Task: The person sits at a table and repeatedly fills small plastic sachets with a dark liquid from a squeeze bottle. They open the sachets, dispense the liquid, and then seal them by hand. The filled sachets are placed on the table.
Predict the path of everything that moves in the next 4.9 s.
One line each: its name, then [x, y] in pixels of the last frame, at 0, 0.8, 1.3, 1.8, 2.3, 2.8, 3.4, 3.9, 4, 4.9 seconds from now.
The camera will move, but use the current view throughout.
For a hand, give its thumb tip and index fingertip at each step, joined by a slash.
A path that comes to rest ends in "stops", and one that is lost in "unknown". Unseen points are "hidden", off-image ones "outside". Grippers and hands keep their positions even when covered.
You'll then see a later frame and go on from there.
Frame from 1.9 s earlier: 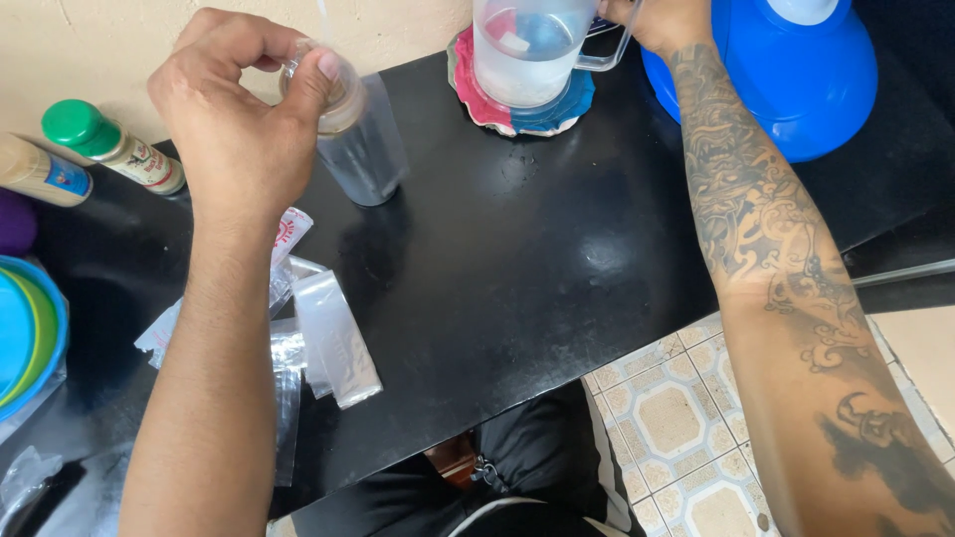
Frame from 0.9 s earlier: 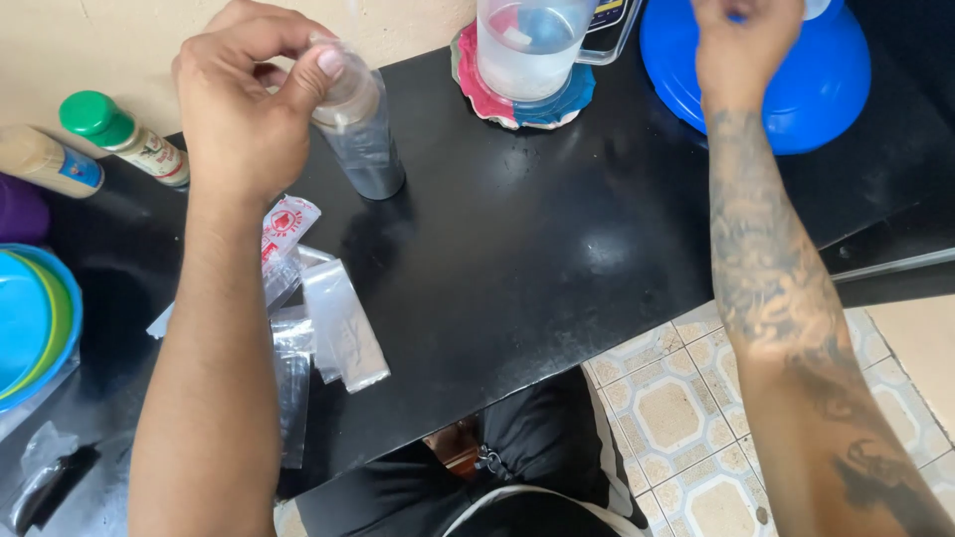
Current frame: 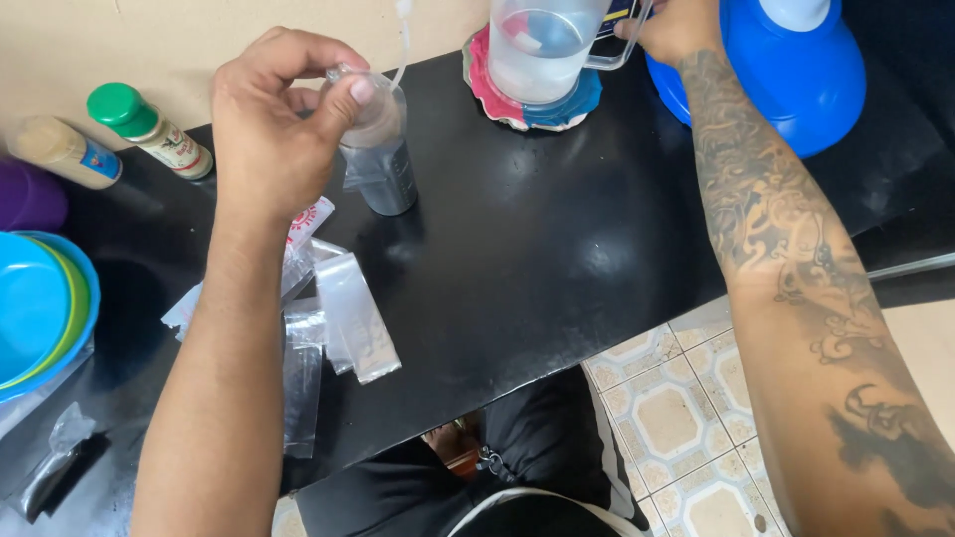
squeeze bottle of dark liquid: [379, 149] [379, 149] [379, 149] [379, 149] [377, 144] [377, 150] [375, 150] [371, 331] [381, 369] [407, 411]
small clear plastic sachet: [367, 127] [366, 114] [351, 102] [346, 93] [333, 60] [318, 88] [314, 103] [218, 485] [213, 527] outside
left hand: [368, 77]/[363, 71] [367, 74]/[356, 62] [339, 69]/[333, 92] [343, 77]/[332, 98] [329, 73]/[325, 80] [327, 95]/[330, 60] [322, 108]/[315, 98] [241, 461]/[229, 427] [253, 501]/[244, 462] outside
right hand: [615, 25]/[637, 6] [634, 18]/outside [452, 127]/[453, 104] [394, 159]/[393, 67] [367, 183]/[363, 101] [359, 189]/[352, 116] [349, 212]/[344, 118] [372, 456]/[332, 366] [391, 496]/[339, 414] outside/[325, 504]

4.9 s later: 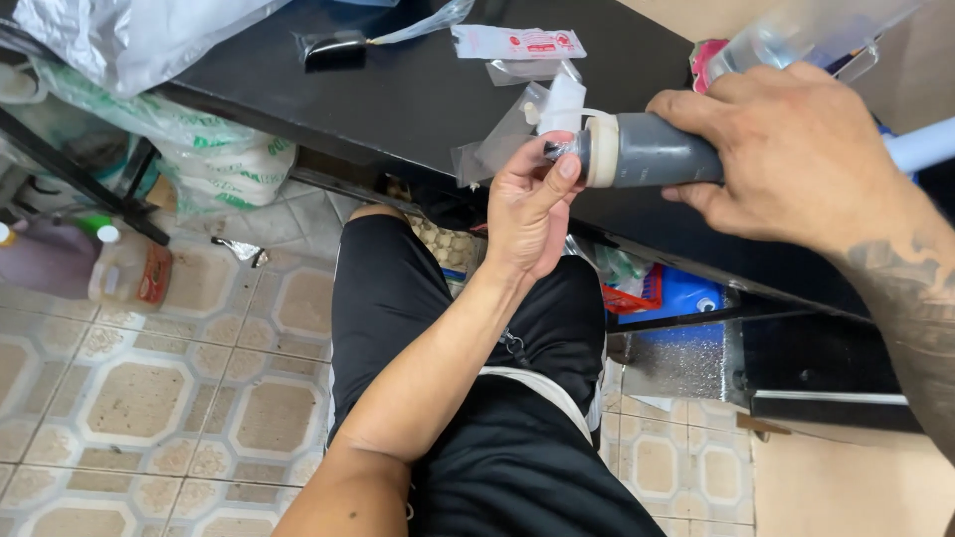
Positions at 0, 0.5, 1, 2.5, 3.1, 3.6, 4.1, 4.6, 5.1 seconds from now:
squeeze bottle of dark liquid: [657, 151] [603, 103] [559, 74] [584, 79] [599, 100] [640, 136] [675, 65] [675, 80] [675, 80]
small clear plastic sachet: [515, 146] [444, 152] [395, 174] [410, 176] [434, 172] [493, 144] [537, 60] [594, 208] [558, 323]
left hand: [573, 162]/[568, 139] [504, 142]/[487, 122] [449, 141]/[431, 122] [467, 141]/[449, 123] [491, 142]/[477, 126] [548, 106]/[549, 107] [559, 25]/[571, 40] [580, 201]/[586, 212] [539, 327]/[541, 294]
right hand: [674, 201]/[666, 115] [634, 139]/[594, 60] [603, 110]/[545, 34] [626, 115]/[573, 42] [625, 125]/[596, 69] [626, 185]/[647, 120] [645, 75]/[695, 44] [662, 204]/[660, 212] [573, 314]/[572, 318]

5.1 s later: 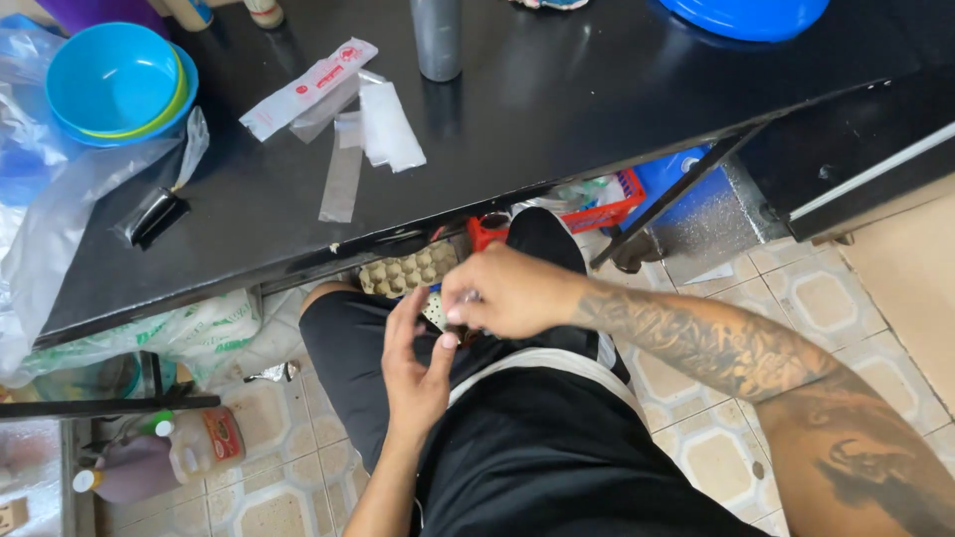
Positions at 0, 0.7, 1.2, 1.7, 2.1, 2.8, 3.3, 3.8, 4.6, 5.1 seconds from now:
small clear plastic sachet: [455, 325] [508, 305] [488, 190] [494, 213] [499, 218] [475, 250] [449, 246] [454, 249] [497, 339] [524, 382]
left hand: [452, 333]/[436, 304] [497, 327]/[501, 352] [475, 206]/[492, 240] [457, 165]/[495, 191] [487, 177]/[518, 216] [438, 202]/[471, 232] [408, 206]/[445, 231] [416, 211]/[448, 230] [488, 325]/[494, 348] [535, 403]/[529, 393]
right hand: [449, 316]/[454, 318] [507, 272]/[515, 288] [572, 179]/[583, 119] [495, 243]/[518, 215] [508, 250]/[503, 218] [499, 244]/[474, 242] [463, 281]/[467, 234] [461, 278]/[472, 237] [514, 328]/[504, 328] [523, 350]/[531, 363]

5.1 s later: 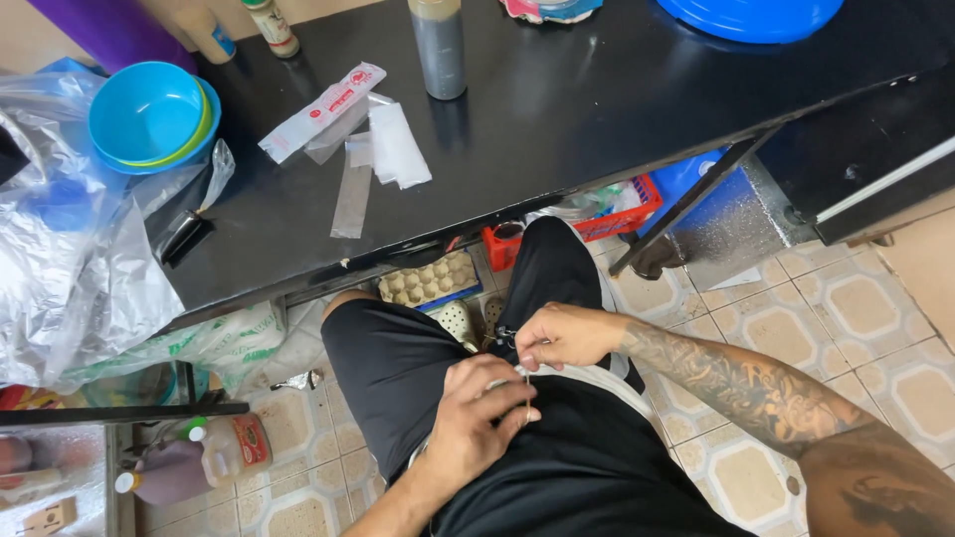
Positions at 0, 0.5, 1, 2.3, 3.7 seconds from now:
small clear plastic sachet: [527, 388] [461, 303] [485, 303] [477, 336] [379, 230]
left hand: [536, 409]/[530, 399] [458, 341]/[454, 343] [460, 318]/[463, 326] [459, 322]/[462, 319] unknown
right hand: [527, 356]/[536, 368] [472, 295]/[479, 307] [481, 333]/[486, 342] [482, 321]/[477, 315] [363, 269]/[348, 230]

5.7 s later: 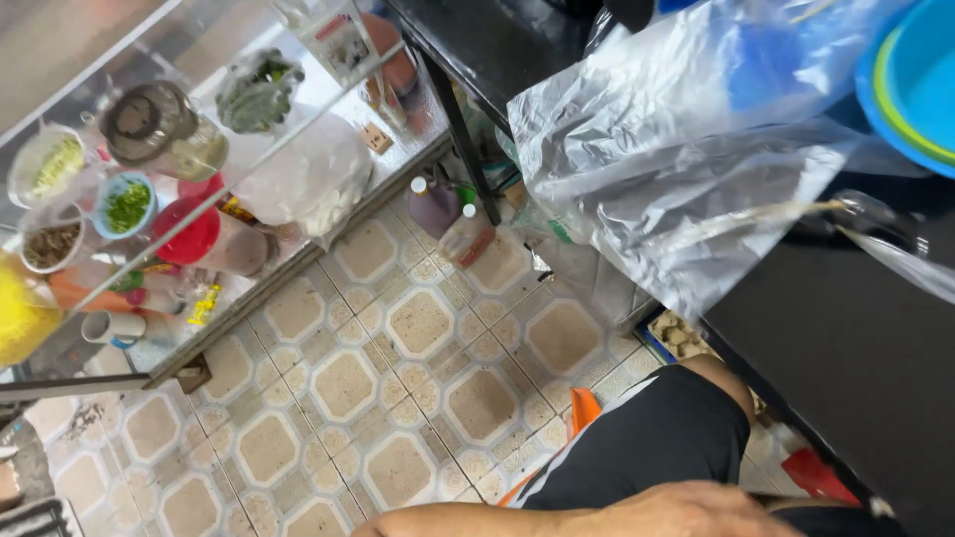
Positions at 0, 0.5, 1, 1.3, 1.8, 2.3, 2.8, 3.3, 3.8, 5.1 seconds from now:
small clear plastic sachet: hidden hidden hidden [933, 360] outside hidden hidden outside outside outside

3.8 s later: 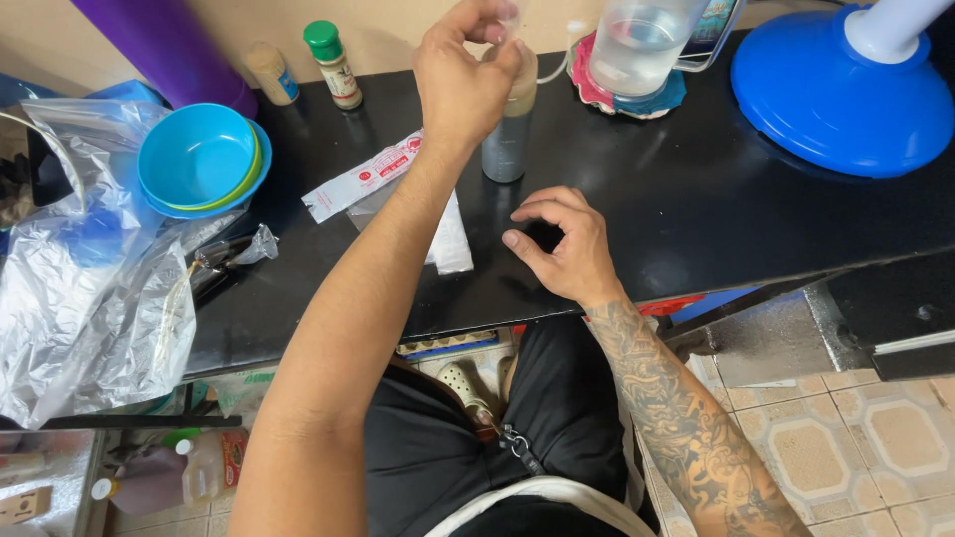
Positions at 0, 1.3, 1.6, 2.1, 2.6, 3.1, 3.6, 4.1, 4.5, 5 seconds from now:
squeeze bottle of dark liquid: [509, 119] [509, 119] [509, 119] [509, 119] [509, 119] [509, 119] [521, 133] [568, 282] [569, 306] [538, 293]
small clear plastic sachet: [512, 22] [521, 48] [517, 46] [539, 43] [554, 43] [537, 27] [508, 26] [458, 237] [448, 283] [395, 318]
left hand: [509, 45]/[512, 15] [514, 46]/[519, 30] [516, 43]/[512, 48] [528, 37]/[514, 55] [526, 33]/[508, 49] [521, 37]/[510, 52] [510, 53]/[498, 75] [503, 260]/[501, 243] [483, 303]/[478, 287] [446, 326]/[440, 300]
right hand: [505, 232]/[514, 221] [504, 236]/[509, 224] [502, 237]/[509, 225] [502, 238]/[510, 225] [502, 238]/[510, 226] [523, 182]/[555, 136] [503, 163]/[527, 106] [557, 341]/[569, 257] [555, 373]/[549, 286] [533, 366]/[496, 268]

